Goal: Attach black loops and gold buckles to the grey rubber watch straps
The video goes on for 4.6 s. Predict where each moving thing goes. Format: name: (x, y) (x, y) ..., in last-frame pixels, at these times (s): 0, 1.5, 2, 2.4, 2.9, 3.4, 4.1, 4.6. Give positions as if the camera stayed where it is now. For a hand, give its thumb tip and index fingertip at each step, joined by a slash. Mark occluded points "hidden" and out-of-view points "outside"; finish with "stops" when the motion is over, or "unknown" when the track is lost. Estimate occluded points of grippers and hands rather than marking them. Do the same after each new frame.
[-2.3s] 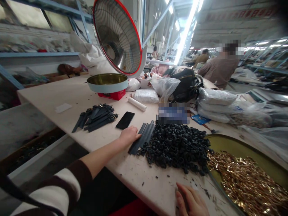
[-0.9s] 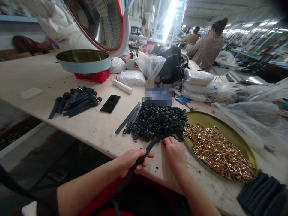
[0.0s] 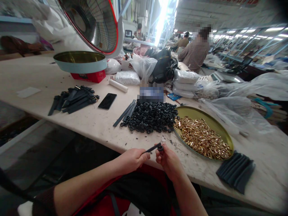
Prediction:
grey rubber watch strap: (149, 151) (155, 144) (150, 141) (146, 140) (149, 143) (149, 154) (152, 155) (152, 152)
gold buckle: hidden hidden (161, 143) (153, 144) (158, 139) (154, 150) (146, 160) (146, 155)
left hand: (151, 153)/(148, 163) (156, 144)/(152, 152) (156, 144)/(153, 146) (152, 144)/(149, 147) (149, 144)/(148, 150) (148, 155)/(146, 163) (149, 158)/(145, 167) (148, 155)/(145, 164)
right hand: (163, 143)/(157, 146) (190, 134)/(187, 136) (163, 142)/(162, 146) (152, 145)/(152, 147) (159, 138)/(159, 137) (154, 150)/(152, 149) (154, 153)/(151, 156) (147, 158)/(147, 154)

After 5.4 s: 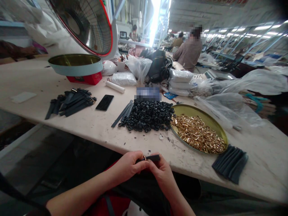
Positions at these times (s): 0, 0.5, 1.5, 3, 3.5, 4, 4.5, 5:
grey rubber watch strap: (151, 158) (148, 140) (153, 153) (149, 149) (149, 159) (143, 142) (149, 141) (149, 141)
grey rubber watch strap: (121, 114) (121, 114) (121, 114) (121, 114) (121, 114) (119, 115) (146, 137) (143, 148)
black rubber loop: hidden hidden hidden (148, 152) (150, 147) (152, 142) (154, 142) (154, 142)
gold buckle: (145, 158) (143, 142) (149, 152) hidden hidden (160, 142) stops
black rubber loop: hidden (156, 129) (155, 152) (152, 152) (154, 147) (155, 142) (158, 142) (158, 142)
black rubber loop: hidden hidden hidden hidden hidden hidden (163, 126) (165, 135)
left hand: (150, 163)/(142, 169) (147, 142)/(149, 138) (149, 154)/(150, 148) (150, 153)/(152, 148) (150, 162)/(149, 169) (120, 113)/(119, 114) (149, 135)/(151, 141) (147, 147)/(151, 146)
right hand: (147, 161)/(149, 162) (158, 129)/(155, 130) (165, 148)/(156, 153) (152, 150)/(152, 150) (152, 159)/(151, 158) (157, 142)/(157, 138) (165, 128)/(165, 128) (166, 132)/(165, 135)

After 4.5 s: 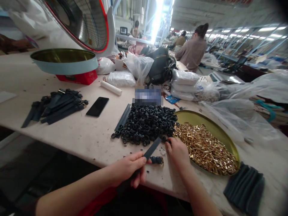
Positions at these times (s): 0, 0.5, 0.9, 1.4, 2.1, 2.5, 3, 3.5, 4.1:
grey rubber watch strap: (144, 159) (140, 175) (149, 171) (148, 179) (152, 154) (151, 157) (147, 177) (146, 176) (150, 169)
black rubber loop: (165, 139) (169, 156) (163, 169) (151, 183) hidden hidden hidden hidden hidden
gold buckle: hidden hidden hidden hidden (176, 134) (173, 158) (151, 196) (152, 176) (146, 171)
left hand: (148, 159)/(150, 165) (145, 178)/(151, 174) (146, 186)/(147, 191) (148, 189)/(147, 192) (152, 156)/(149, 166) (161, 170)/(158, 162) (149, 191)/(148, 188) (145, 188)/(146, 193) (148, 175)/(146, 179)
right hand: (168, 142)/(167, 140) (170, 153)/(168, 156) (169, 172)/(167, 169) (152, 184)/(153, 175) (177, 135)/(177, 138) (176, 152)/(175, 158) (153, 193)/(148, 187) (154, 177)/(153, 169) (152, 172)/(150, 173)

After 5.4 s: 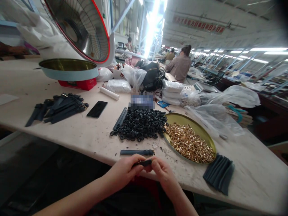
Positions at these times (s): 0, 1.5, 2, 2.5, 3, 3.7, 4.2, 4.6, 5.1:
grey rubber watch strap: (144, 163) (145, 166) (143, 164) (141, 157) (144, 165) (142, 191) (146, 171) (137, 155) (136, 157)
gold buckle: hidden (140, 166) (141, 162) (150, 156) (153, 164) (154, 186) hidden hidden hidden
black rubber loop: hidden (149, 163) (145, 164) (144, 158) (145, 166) hidden hidden hidden hidden
left hand: (143, 166)/(145, 161) (143, 170)/(147, 167) (141, 163)/(140, 157) (143, 158)/(141, 158) (147, 169)/(150, 167) (142, 200)/(150, 190) (148, 172)/(146, 179) (135, 141)/(135, 143) (120, 116)/(119, 116)
right hand: (152, 158)/(146, 164) (149, 166)/(148, 166) (148, 159)/(146, 163) (146, 154)/(145, 158) (148, 161)/(147, 162) (147, 187)/(144, 190) unknown

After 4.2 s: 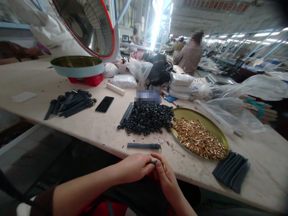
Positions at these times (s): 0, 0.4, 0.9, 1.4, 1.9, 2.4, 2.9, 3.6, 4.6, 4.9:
grey rubber watch strap: (153, 163) (144, 148) (142, 150) (148, 150) (154, 149) stops
grey rubber watch strap: (126, 113) (126, 113) (126, 111) (149, 154) (137, 155) (149, 136) (151, 152) (147, 152) (152, 140) (149, 142)
black rubber loop: hidden hidden hidden hidden (167, 128) (162, 134) (158, 150) (150, 153) hidden hidden
left hand: (155, 164)/(153, 170) (142, 134)/(142, 136) (127, 110)/(125, 111) (148, 162)/(151, 155) (149, 146)/(151, 143) (150, 137)/(151, 142) (148, 154)/(147, 161) (148, 154)/(149, 153) (150, 140)/(147, 147) (150, 144)/(147, 149)

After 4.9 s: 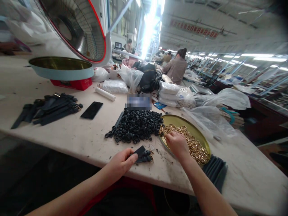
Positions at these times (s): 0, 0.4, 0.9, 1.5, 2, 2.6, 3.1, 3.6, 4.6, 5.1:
grey rubber watch strap: (138, 153) (136, 153) (133, 153) (136, 157) (138, 170) (137, 180) (139, 167) (139, 148) (138, 167) (135, 163)
gold buckle: (164, 134) (141, 163) (137, 158) (144, 153) (134, 171) (132, 177) (135, 165) (135, 149) hidden hidden
black rubber loop: hidden hidden hidden hidden hidden hidden hidden (152, 138) (141, 166) (139, 160)
left hand: (139, 155)/(135, 161) (142, 157)/(141, 161) (136, 158)/(136, 160) (134, 159)/(134, 165) (136, 176)/(135, 179) (134, 181)/(131, 185) (139, 170)/(134, 169) (140, 149)/(138, 154) (137, 168)/(134, 174) (136, 162)/(136, 168)
right hand: (166, 138)/(165, 139) (143, 164)/(138, 155) (136, 161)/(138, 153) (144, 153)/(144, 151) (138, 173)/(136, 173) (138, 182)/(136, 184) (140, 168)/(138, 171) (151, 139)/(152, 139) (145, 164)/(142, 159) (143, 162)/(143, 154)

